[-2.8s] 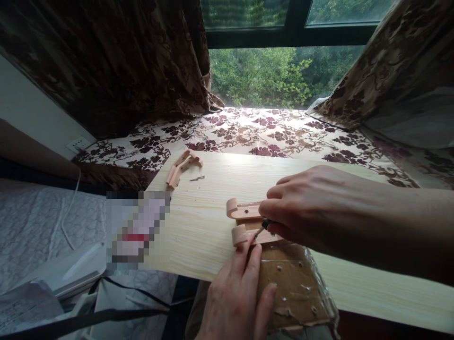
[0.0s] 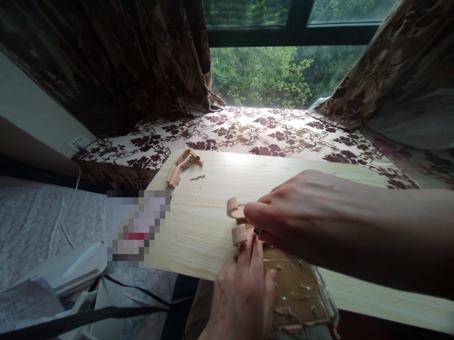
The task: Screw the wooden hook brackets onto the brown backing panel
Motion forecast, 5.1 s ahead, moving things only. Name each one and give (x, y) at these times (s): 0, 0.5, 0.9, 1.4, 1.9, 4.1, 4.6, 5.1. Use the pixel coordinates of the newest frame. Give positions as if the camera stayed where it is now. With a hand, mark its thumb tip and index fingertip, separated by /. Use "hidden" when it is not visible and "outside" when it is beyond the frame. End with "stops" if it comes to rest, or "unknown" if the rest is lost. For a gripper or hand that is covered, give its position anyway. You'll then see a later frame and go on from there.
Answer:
black-handled screwdriver: (257, 230) (257, 228) (257, 228) (259, 228) hidden hidden hidden (309, 221)
wooden hook bracket: (248, 233) (249, 233) (261, 236) (264, 236) (264, 237) (271, 230) (270, 229) (267, 234)
brown backing panel: (288, 282) (288, 282) (288, 282) (288, 282) (288, 282) (277, 258) (277, 260) (284, 272)
left hand: (261, 268)/(261, 242) (261, 269)/(260, 242) (261, 268)/(261, 239) (261, 267)/(260, 237) (261, 267)/(260, 236) (236, 248)/(239, 230) (238, 245)/(240, 230) (227, 259)/(225, 236)

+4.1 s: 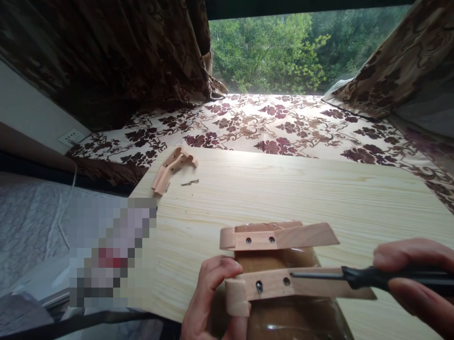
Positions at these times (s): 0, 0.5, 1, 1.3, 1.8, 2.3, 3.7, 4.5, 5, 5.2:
black-handled screwdriver: hidden hidden (364, 307) outside outside (288, 306) (273, 290) (269, 279) (275, 252) (275, 254)
wooden hook bracket: (284, 284) (283, 282) (278, 292) (278, 292) (276, 290) (272, 282) (273, 280) (270, 274) (277, 264) (276, 264)
brown backing panel: (291, 316) (290, 315) outside stops
left hand: (232, 296)/(236, 273) (235, 293)/(238, 273) (217, 320)/(215, 287) outside outside/(267, 299) outside/(265, 281) (265, 333)/(264, 279) outside/(263, 273) outside/(263, 260) outside/(262, 260)

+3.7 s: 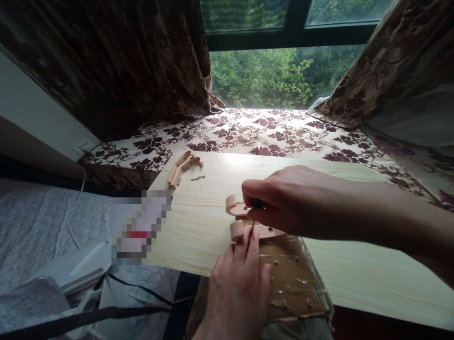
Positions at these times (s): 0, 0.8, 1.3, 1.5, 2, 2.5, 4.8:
black-handled screwdriver: (256, 207) (255, 205) (258, 193) (258, 193) (256, 195) (256, 197) (266, 187)
left hand: (258, 263)/(256, 231) (279, 306)/(256, 229) (278, 292)/(256, 221) (278, 290)/(255, 221) (282, 295)/(254, 223) (284, 297)/(256, 222) unknown
right hand: (256, 212)/(264, 213) (249, 212)/(251, 205) (254, 200)/(259, 196) (254, 200)/(260, 199) (251, 201)/(262, 198) (253, 203)/(265, 202) (260, 191)/(268, 197)

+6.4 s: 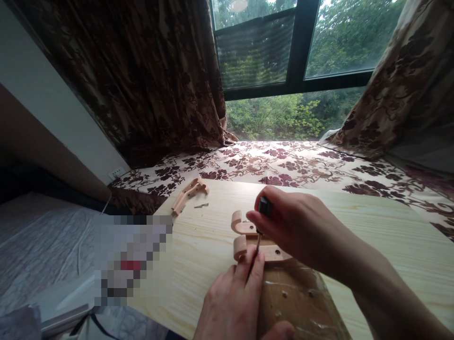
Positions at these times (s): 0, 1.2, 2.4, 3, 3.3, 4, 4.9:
black-handled screwdriver: (262, 213) (262, 219) (261, 215) (263, 220) (263, 214) (254, 223) (255, 228)
left hand: (283, 325)/(260, 255) (281, 324)/(261, 255) (281, 325)/(261, 255) (280, 323)/(259, 254) (278, 321)/(258, 253) (271, 332)/(261, 266) (274, 332)/(263, 266)
right hand: (253, 216)/(268, 219) (257, 225)/(263, 228) (251, 219)/(264, 219) (256, 227)/(255, 223) (255, 221)/(261, 218) (256, 226)/(251, 223) (262, 221)/(270, 231)

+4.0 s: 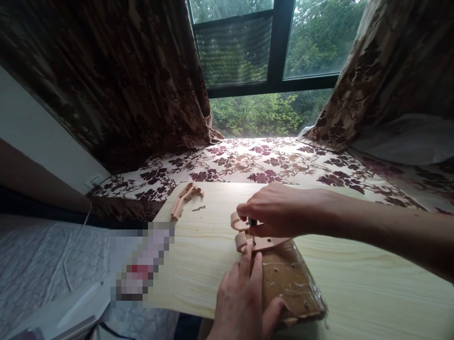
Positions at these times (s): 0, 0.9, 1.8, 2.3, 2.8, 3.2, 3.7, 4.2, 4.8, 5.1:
right hand: (255, 225)/(250, 223) (260, 221)/(265, 227) (264, 225)/(262, 231) (262, 221)/(261, 225) (263, 221)/(266, 226) (261, 223)/(258, 226) (261, 221)/(258, 225) (262, 223)/(264, 228) stops

